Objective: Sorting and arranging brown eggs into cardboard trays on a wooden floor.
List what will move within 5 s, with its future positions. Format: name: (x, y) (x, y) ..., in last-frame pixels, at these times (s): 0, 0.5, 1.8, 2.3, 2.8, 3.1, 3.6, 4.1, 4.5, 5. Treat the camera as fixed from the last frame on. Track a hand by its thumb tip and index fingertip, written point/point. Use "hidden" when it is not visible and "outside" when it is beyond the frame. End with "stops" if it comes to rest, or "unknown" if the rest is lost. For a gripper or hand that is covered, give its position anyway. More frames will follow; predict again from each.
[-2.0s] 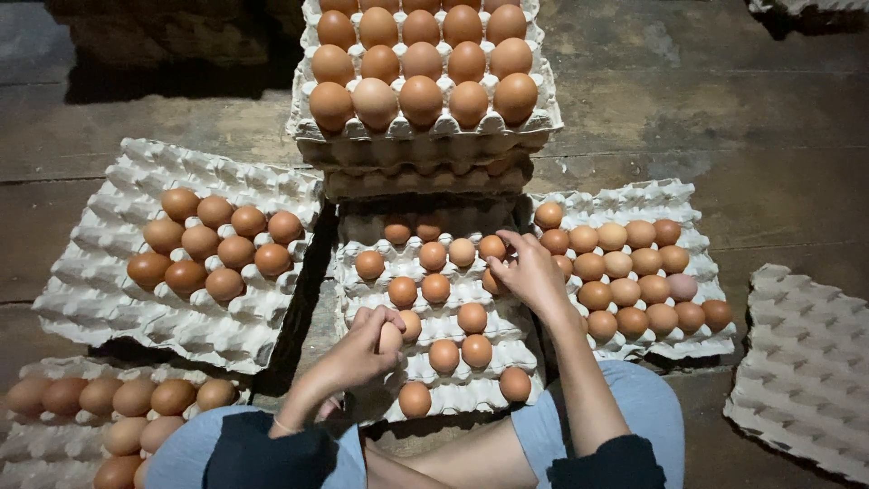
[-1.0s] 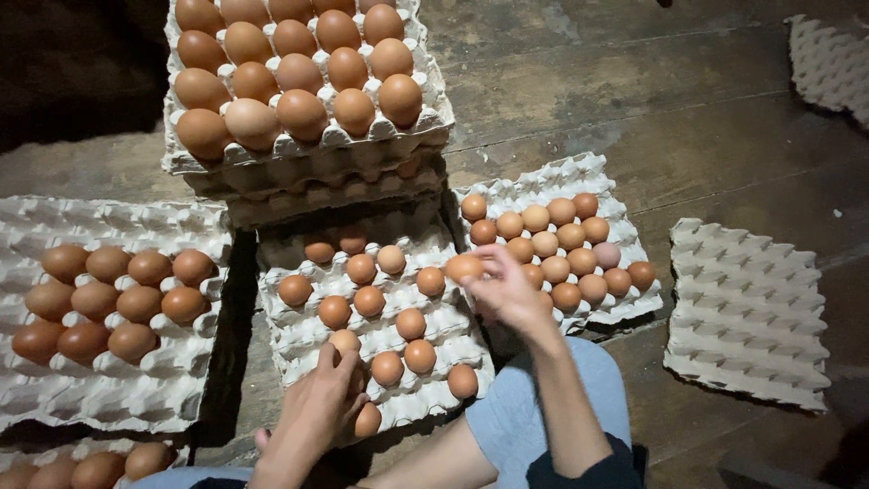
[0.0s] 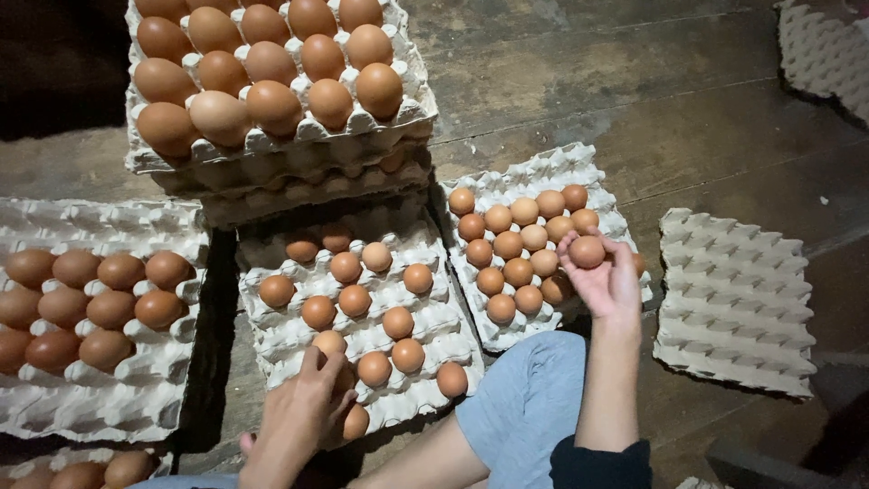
pinkish brown egg: (587, 251) (678, 274) (626, 241) (621, 250) stops
pale egg: (345, 378) (343, 386) (334, 381) (335, 380) (340, 395) stops
brown egg: (354, 300) (354, 300) (354, 300) (354, 300) (354, 300) (354, 300) (354, 300) (354, 300) (348, 317) (406, 284)
left hand: (345, 398)/(337, 373) (344, 377)/(334, 359) (331, 363)/(332, 350) (332, 362)/(334, 348) (294, 343)/(296, 328) (256, 328)/(262, 320) (255, 315)/(257, 305) (258, 318)/(266, 307) (263, 314)/(270, 304) (279, 324)/(285, 309)
right hand: (604, 241)/(594, 229) (696, 266)/(690, 261) (613, 242)/(636, 228) (686, 268)/(679, 243) (619, 243)/(615, 226) (449, 294)/(429, 270) (450, 288)/(437, 270) (386, 297)/(373, 276) (356, 339)/(328, 307) (388, 311)/(383, 277)

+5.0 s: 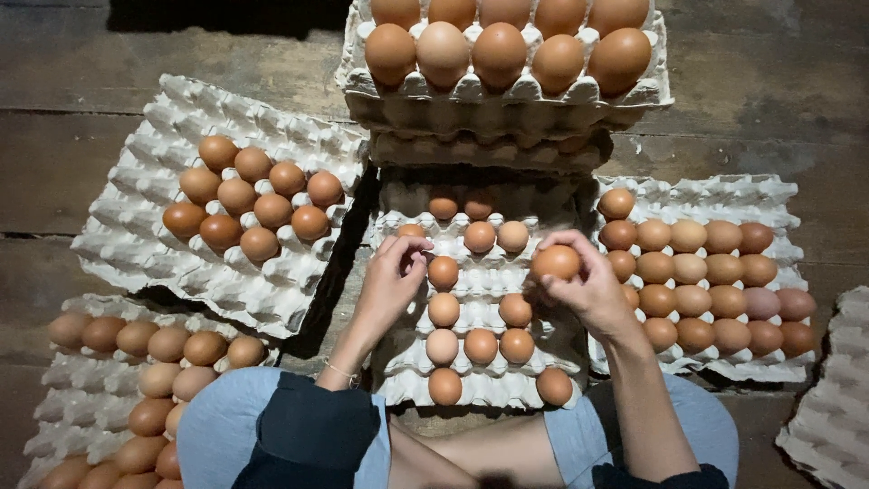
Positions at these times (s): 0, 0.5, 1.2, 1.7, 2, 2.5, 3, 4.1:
brown egg: (555, 264) (576, 271) (563, 321) (554, 355) (550, 351) (572, 327) (570, 326) (600, 294)
light brown egg: (516, 345) (516, 345) (522, 343) (523, 343) (508, 332) (500, 329) (478, 326) (473, 306)
left hand: (424, 262)/(433, 250) (460, 334)/(446, 296) (461, 316)/(451, 285) (472, 317)/(469, 300) (485, 306)/(519, 306) (482, 315)/(519, 304) (488, 310)/(498, 307) (470, 274)/(488, 286)
right hand: (537, 285)/(541, 249) (595, 250)/(573, 246) (534, 360)/(522, 326) (527, 368)/(528, 320) (514, 363)/(527, 315) (591, 297)/(560, 287) (597, 326)/(561, 296) (572, 291)/(576, 268)

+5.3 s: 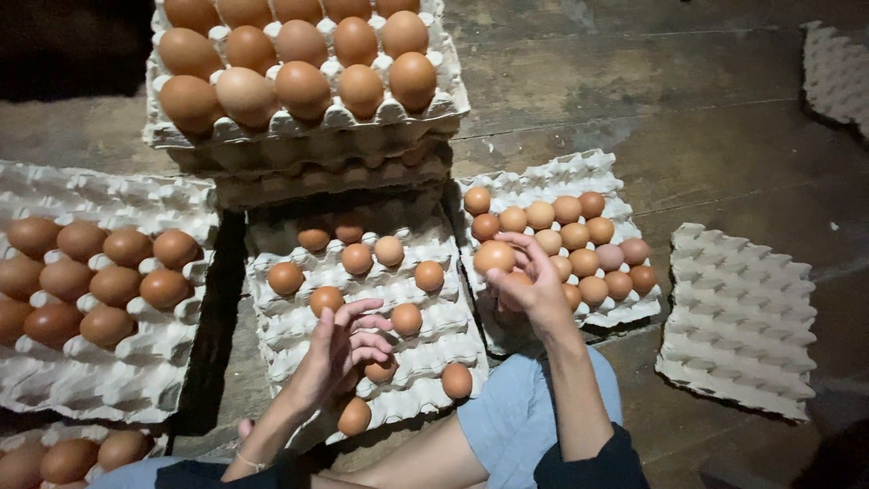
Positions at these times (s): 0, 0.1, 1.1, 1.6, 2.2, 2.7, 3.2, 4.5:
brown egg: (515, 289) (527, 294) (427, 345) (453, 304) (422, 301) hidden hidden outside
light brown egg: (494, 258) (513, 256) (391, 339) (242, 303) (145, 311) (167, 326) stops
brown egg: (114, 285) (114, 285) (114, 285) (114, 285) (114, 285) (114, 285) (121, 282) (35, 299)
left hand: (323, 305)/(379, 302) (325, 305)/(381, 304) (382, 342)/(396, 308) (266, 296)/(252, 280) (187, 332)/(147, 294) outside outside outside
right hand: (490, 278)/(494, 238) (522, 263)/(511, 229) (394, 360)/(399, 328) (460, 286)/(440, 279) (434, 291)/(412, 275) (224, 301)/(206, 275) (144, 293)/(144, 267) (82, 304)/(39, 270)

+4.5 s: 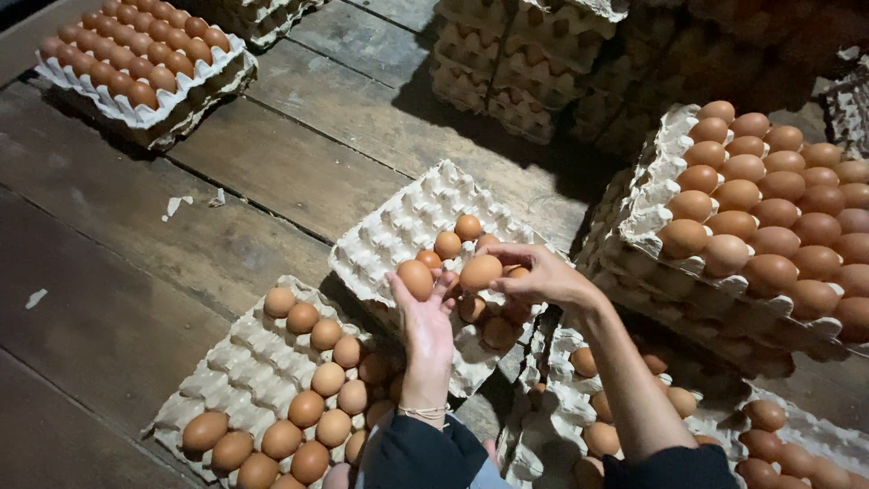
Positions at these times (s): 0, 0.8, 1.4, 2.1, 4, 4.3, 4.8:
brown egg: (414, 280) (399, 288) (399, 291) (448, 272) hidden (567, 366) (602, 379)
light brown egg: (497, 333) (497, 333) (496, 330) (498, 281) hidden (479, 288) (479, 288)
brown egg: (479, 272) (425, 306) (424, 307) (467, 299) outside (848, 457) (814, 441)
left hand: (386, 270)/(423, 269) (373, 280)/(413, 278) (373, 282)/(407, 284) (430, 254)/(458, 265) unknown
right hand: (495, 291)/(481, 254) (461, 272)/(452, 246) (500, 356)/(490, 319) (499, 298)/(494, 270) outside (852, 470)/outside (826, 454)/(837, 436)

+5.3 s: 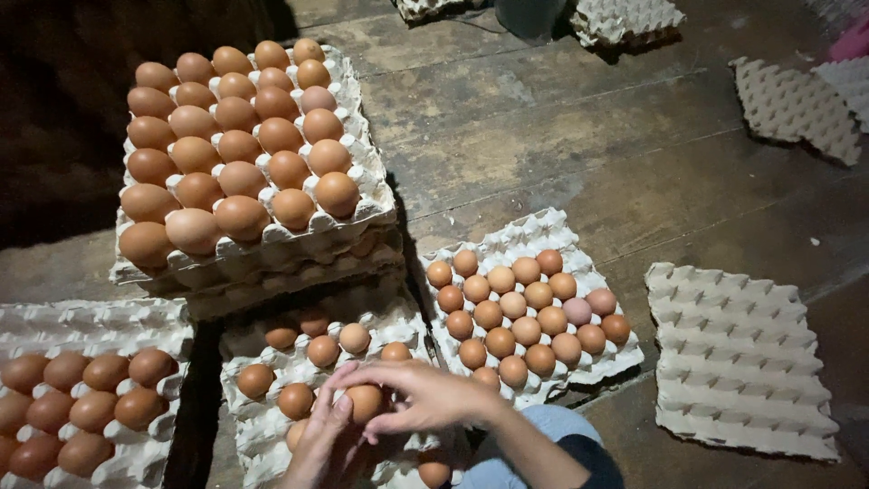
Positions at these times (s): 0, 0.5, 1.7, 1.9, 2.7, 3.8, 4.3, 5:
brown egg: (363, 402) (492, 245) (491, 258) (490, 259) (466, 267) stops
brown egg: (281, 336) (281, 336) (281, 336) (281, 336) (281, 336) (263, 343) (333, 367) (341, 392)
brown egg: (314, 325) (314, 325) (314, 325) (314, 325) (306, 331) (296, 408) stops
brown egg: (255, 380) (255, 380) (255, 380) (255, 380) (248, 390) (247, 390) (240, 407) (240, 439)
left hand: (343, 398)/(355, 367) (285, 395)/(298, 368) (229, 394)/(241, 374) (214, 395)/(225, 375) (234, 392)/(234, 378) (268, 402)/(238, 376) (259, 414)/(235, 391) (250, 443)/(231, 408)
right hand: (388, 417)/(352, 379) (482, 258)/(488, 228) (484, 265)/(494, 243) (485, 266)/(495, 238) (301, 361)/(312, 334) (279, 357)/(265, 326) (336, 392)/(312, 355) (344, 367)/(324, 348)

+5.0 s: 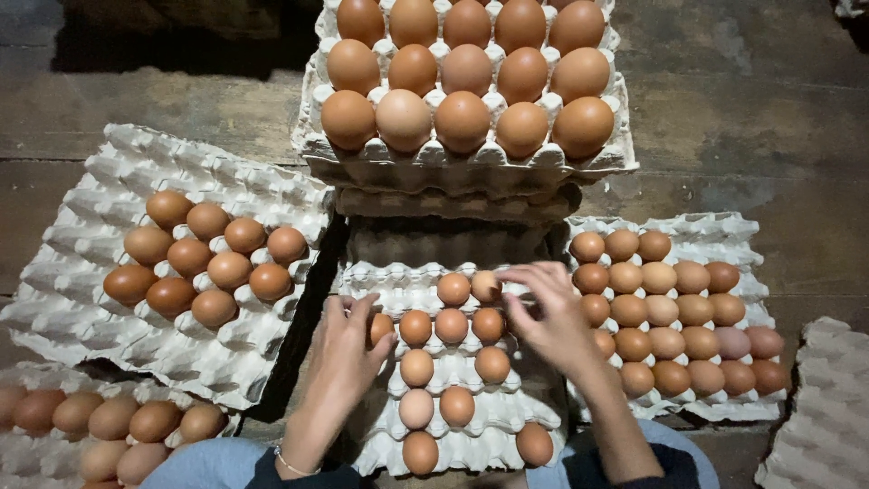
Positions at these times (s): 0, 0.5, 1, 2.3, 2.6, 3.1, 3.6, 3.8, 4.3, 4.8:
brown egg: (451, 326) (451, 326) hidden (505, 333) (489, 316) (499, 330) (464, 337) (470, 351) (606, 363) hidden
brown egg: (454, 288) (458, 291) (443, 321) (419, 303) (414, 295) (418, 307) (444, 309) (462, 303) (588, 309) (670, 233)
left hand: (386, 335)/(376, 296) (386, 297)/(387, 277) (417, 292)/(455, 286) (377, 272)/(425, 268) (420, 307)/(420, 268) (379, 278)/(432, 271) (398, 293)/(417, 285) (341, 274)/(376, 301) (392, 302)/(386, 276) (379, 296)/(370, 281)
right hand: (508, 303)/(495, 276) (471, 307)/(461, 272) (472, 308)/(459, 289) (505, 304)/(488, 315) (514, 285)/(466, 285) (483, 317)/(474, 304) (437, 345)/(432, 296) (454, 334)/(446, 283) (603, 328)/(604, 298) (674, 251)/(692, 227)

